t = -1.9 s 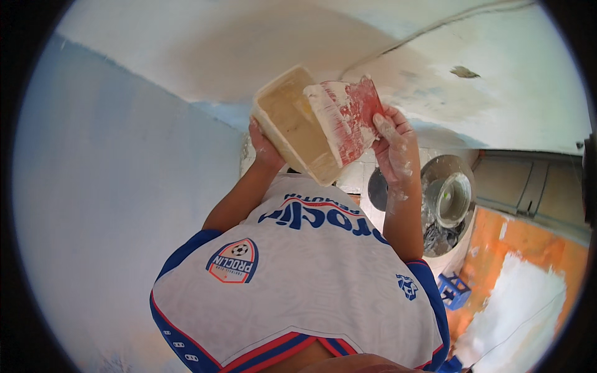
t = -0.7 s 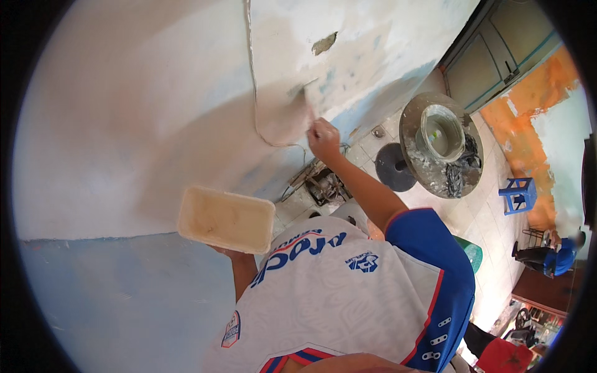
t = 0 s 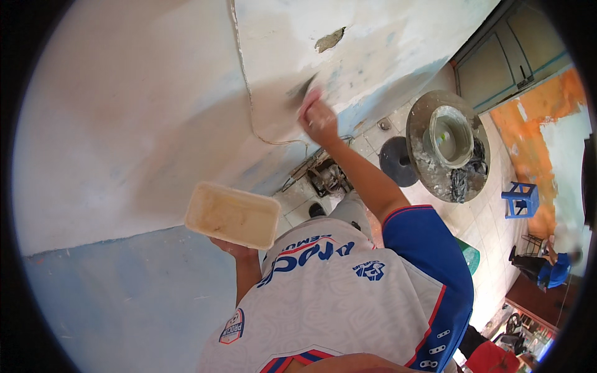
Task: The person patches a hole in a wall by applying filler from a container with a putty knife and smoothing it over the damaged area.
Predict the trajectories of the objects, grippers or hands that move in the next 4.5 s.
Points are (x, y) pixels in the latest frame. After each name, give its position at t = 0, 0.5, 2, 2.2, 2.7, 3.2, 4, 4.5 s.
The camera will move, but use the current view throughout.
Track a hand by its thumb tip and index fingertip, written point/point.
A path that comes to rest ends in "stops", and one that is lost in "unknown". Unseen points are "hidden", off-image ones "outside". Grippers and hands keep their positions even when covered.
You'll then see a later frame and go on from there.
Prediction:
red putty knife smeared with filler: (311, 100) (288, 124) (335, 96) (322, 89) (304, 106) (299, 106) (351, 87) (353, 92)
right hand: (306, 113)/(313, 119) (292, 136)/(298, 138) (326, 115)/(330, 122) (318, 110)/(322, 113) (307, 122)/(310, 125) (298, 122)/(305, 130) (333, 107)/(334, 116) (332, 111)/(334, 119)

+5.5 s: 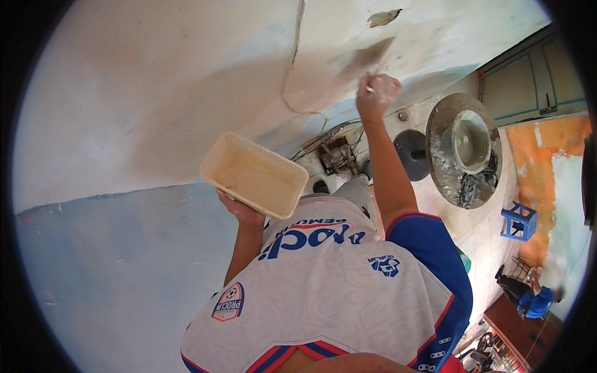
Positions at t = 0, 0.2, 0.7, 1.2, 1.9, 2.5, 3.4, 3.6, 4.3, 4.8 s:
beige rectangular plastic filler container: (254, 175) (256, 174) (258, 175) (262, 174) (264, 179) (259, 190) (261, 183) (257, 191) (264, 178) (263, 176)
red putty knife smeared with filler: (376, 71) (306, 94) (299, 109) (322, 88) (326, 108) (345, 91) (321, 98) (371, 97) (361, 63) (367, 56)
left hand: (216, 187)/(231, 161) (216, 184)/(233, 158) (220, 184)/(234, 160) (225, 184)/(240, 160) (225, 185)/(241, 163) (223, 197)/(238, 173) (225, 193)/(243, 168) (224, 196)/(240, 173) (228, 192)/(243, 170) (227, 188)/(241, 167)
right hand: (359, 79)/(360, 85) (315, 105)/(318, 113) (311, 122)/(314, 127) (319, 107)/(323, 112) (328, 123)/(332, 128) (333, 111)/(337, 120) (320, 117)/(322, 117) (357, 111)/(359, 115) (342, 85)/(345, 90) (351, 77)/(353, 82)

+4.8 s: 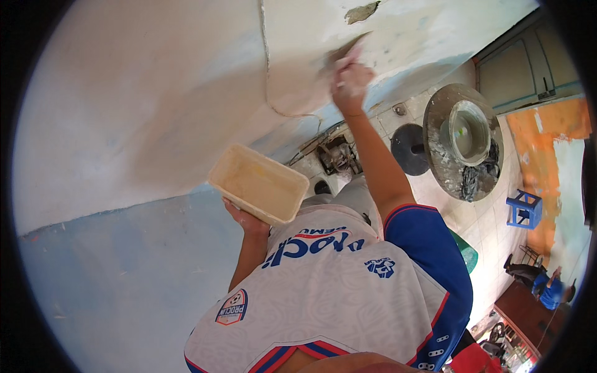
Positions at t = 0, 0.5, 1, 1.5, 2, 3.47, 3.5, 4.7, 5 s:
beige rectangular plastic filler container: (258, 184) (255, 183) (267, 176) (311, 167) (326, 209) (302, 290) (303, 289) (316, 254) (314, 257)
red putty knife smeared with filler: (353, 54) (359, 61) (362, 126) (366, 198) (371, 271) (272, 344) (274, 344) (324, 293) (366, 269)
left hand: (224, 198)/(236, 176) (221, 197)/(234, 173) (226, 182)/(245, 158) (250, 182)/(274, 145) (276, 231)/(293, 200) (253, 284)/(264, 264) (254, 283)/(265, 263) (274, 252)/(297, 236) (264, 263)/(282, 240)
right hand: (338, 77)/(340, 82) (344, 76)/(345, 84) (367, 138)/(371, 150) (379, 226)/(395, 234) (389, 277)/(401, 282) (295, 346)/(293, 346) (297, 346)/(294, 346) (340, 294)/(330, 274) (392, 281)/(406, 262)

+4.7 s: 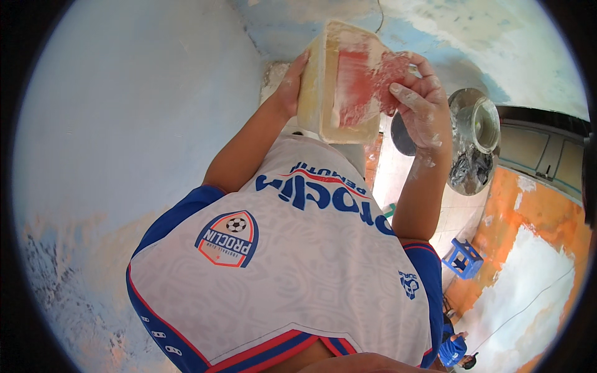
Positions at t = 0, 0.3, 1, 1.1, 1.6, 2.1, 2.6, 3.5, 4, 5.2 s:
beige rectangular plastic filler container: (340, 84) (351, 71) (414, 58) (420, 54) (429, 53) (430, 50) (429, 55) (411, 56) (415, 51) (430, 61)
red putty knife smeared with filler: (367, 84) (443, 65) (478, 56) (480, 59) (473, 58) (469, 47) (470, 49) (447, 58) (452, 55) (499, 53)
left hand: (305, 50)/(334, 55) (301, 37)/(333, 33) (374, 23)/(386, 22) (378, 21)/(389, 16) (381, 37)/(404, 16) (391, 31)/(413, 16) (404, 44)/(410, 21) (373, 30)/(387, 23) (377, 34)/(394, 22) (400, 45)/(407, 35)
right hand: (392, 87)/(397, 56) (462, 92)/(482, 74) (488, 76)/(499, 67) (490, 80)/(500, 71) (482, 81)/(491, 82) (477, 73)/(487, 75) (476, 74)/(484, 75) (462, 79)/(470, 74) (461, 82)/(467, 76) (505, 77)/(510, 70)

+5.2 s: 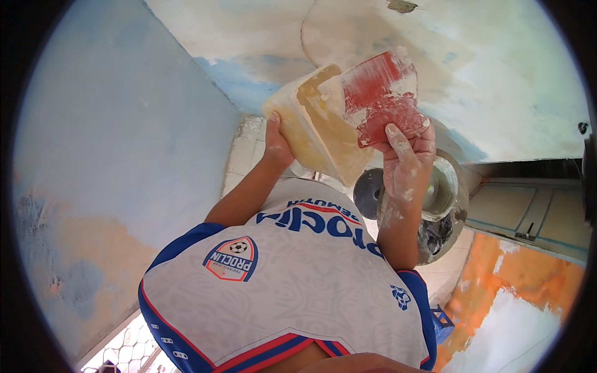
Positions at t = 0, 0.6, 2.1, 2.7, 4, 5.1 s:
beige rectangular plastic filler container: (320, 123) (308, 100) (292, 90) (307, 78) (353, 86) (353, 91)
red putty knife smeared with filler: (377, 96) (363, 69) (398, 92) (442, 129) (478, 105) (468, 112)
left hand: (274, 112)/(297, 98) (271, 85)/(289, 79) (254, 67)/(281, 68) (268, 62)/(290, 57) (326, 71)/(335, 65) (322, 78)/(334, 72)
right hand: (389, 126)/(400, 115) (372, 97)/(382, 86) (384, 101)/(386, 96) (444, 131)/(441, 125) (480, 106)/(480, 108) (469, 112)/(468, 113)

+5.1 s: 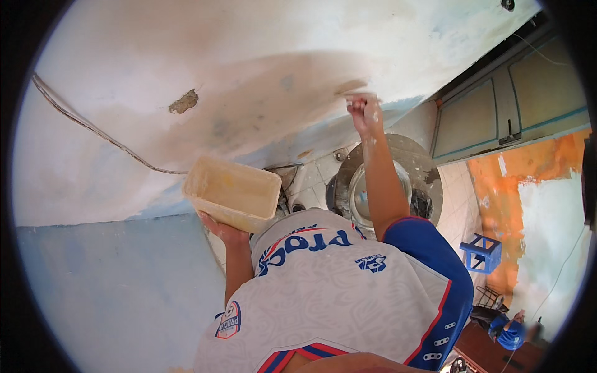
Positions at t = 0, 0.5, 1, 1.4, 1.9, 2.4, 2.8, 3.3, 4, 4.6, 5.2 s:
beige rectangular plastic filler container: (231, 194) (231, 198) (233, 199) (229, 204) (233, 199) (233, 204) (234, 199) (236, 198) (232, 198) (220, 184) (223, 180)
red putty knife smeared with filler: (360, 96) (361, 79) (363, 67) (363, 63) (367, 60) (354, 67) (355, 67) (353, 75) (350, 64) (356, 70) (356, 73)
left hand: (198, 215)/(206, 189) (199, 217)/(207, 192) (200, 219)/(206, 194) (200, 225)/(205, 200) (200, 221)/(209, 194) (203, 224)/(209, 198) (202, 218)/(210, 193) (202, 216)/(211, 192) (200, 217)/(208, 192) (181, 202)/(193, 177) (185, 193)/(199, 173)
right hand: (361, 94)/(361, 97) (363, 84)/(360, 85) (370, 66)/(368, 70) (365, 64)/(363, 65) (371, 59)/(369, 60) (369, 75)/(369, 74) (366, 75)/(366, 76) (367, 76)/(363, 75) (355, 62)/(354, 65) (356, 62)/(355, 67) (364, 68)/(356, 71)

